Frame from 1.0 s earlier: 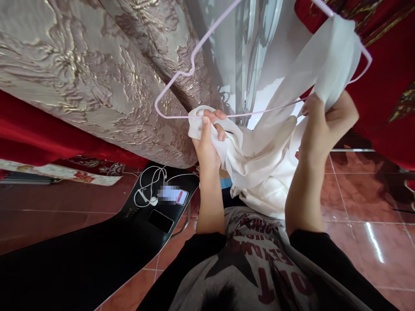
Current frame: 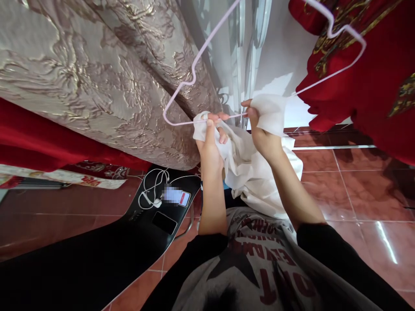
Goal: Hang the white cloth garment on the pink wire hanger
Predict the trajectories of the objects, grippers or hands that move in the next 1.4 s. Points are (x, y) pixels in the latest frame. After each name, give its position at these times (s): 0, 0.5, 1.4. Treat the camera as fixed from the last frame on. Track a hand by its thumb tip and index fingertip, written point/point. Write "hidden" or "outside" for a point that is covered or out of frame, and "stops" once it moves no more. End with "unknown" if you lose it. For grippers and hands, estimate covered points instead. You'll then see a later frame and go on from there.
pink wire hanger: (266, 60) (289, 51) (292, 52)
white cloth garment: (254, 162) (254, 163) (247, 154)
left hand: (213, 114)/(219, 122) (197, 135)/(194, 138) (193, 107)/(205, 104)
right hand: (252, 108)/(243, 106) (258, 107)/(252, 107) (262, 105)/(255, 106)

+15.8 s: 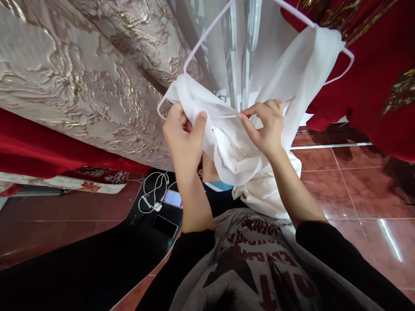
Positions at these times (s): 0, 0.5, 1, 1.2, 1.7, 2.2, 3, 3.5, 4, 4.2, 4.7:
pink wire hanger: (255, 64) (252, 65) (251, 65) (250, 64) (256, 61) (256, 61) (254, 60) (252, 61) (264, 58) (262, 58) (286, 48)
white cloth garment: (250, 147) (249, 148) (257, 156) (259, 155) (264, 145) (267, 146) (266, 148) (267, 148) (259, 159) (250, 155) (244, 155)
left hand: (204, 111)/(199, 114) (141, 81)/(149, 71) (177, 121)/(191, 113) (195, 110)/(207, 116) (204, 115)/(214, 121) (205, 118)/(213, 121) (203, 118)/(213, 122) (200, 118)/(212, 123) (207, 115)/(217, 121) (208, 117)/(218, 121) (163, 118)/(171, 117)
right hand: (240, 115)/(242, 118) (240, 115)/(244, 119) (240, 115)/(241, 119) (252, 111)/(247, 111) (302, 100)/(302, 92) (321, 89)/(315, 93) (310, 70)/(313, 77) unknown

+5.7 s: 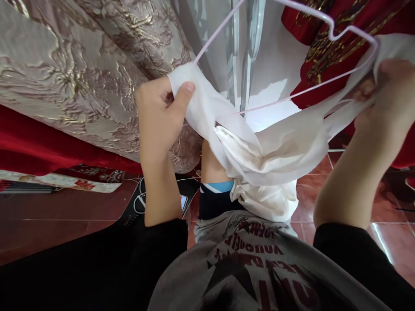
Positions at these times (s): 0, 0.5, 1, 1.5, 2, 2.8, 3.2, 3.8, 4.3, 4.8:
pink wire hanger: (272, 59) (264, 60) (263, 55) (269, 64) (271, 63) (260, 69) (262, 69) (252, 73) (254, 69) (253, 72)
white cloth garment: (265, 154) (261, 146) (260, 141) (252, 149) (252, 154) (251, 152) (256, 161) (265, 150) stops
left hand: (193, 83)/(183, 110) (188, 85)/(183, 105) (194, 74)/(190, 105) (197, 116)/(178, 98) (224, 131)/(203, 113) (133, 101)/(147, 79) (183, 125)/(198, 118) (174, 119)/(199, 132) (172, 122)/(199, 132) (171, 122)/(199, 131)
right hand: (374, 76)/(405, 65) (335, 37)/(357, 57) (343, 44)/(343, 23) (251, 120)/(242, 118) (243, 121)/(242, 121) (238, 123)/(242, 124) (239, 123)/(240, 124) (296, 116)/(341, 77) (319, 105)/(311, 113) (311, 100)/(302, 103)

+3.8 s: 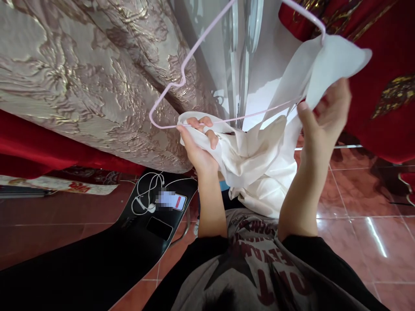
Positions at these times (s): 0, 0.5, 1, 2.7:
white cloth garment: (266, 147) (267, 145) (265, 146) (258, 157)
left hand: (172, 116)/(198, 130) (170, 119)/(198, 129) (169, 120)/(198, 129) (183, 119)/(204, 127)
right hand: (296, 111)/(341, 72) (318, 101)/(310, 108) (310, 96)/(301, 99) unknown

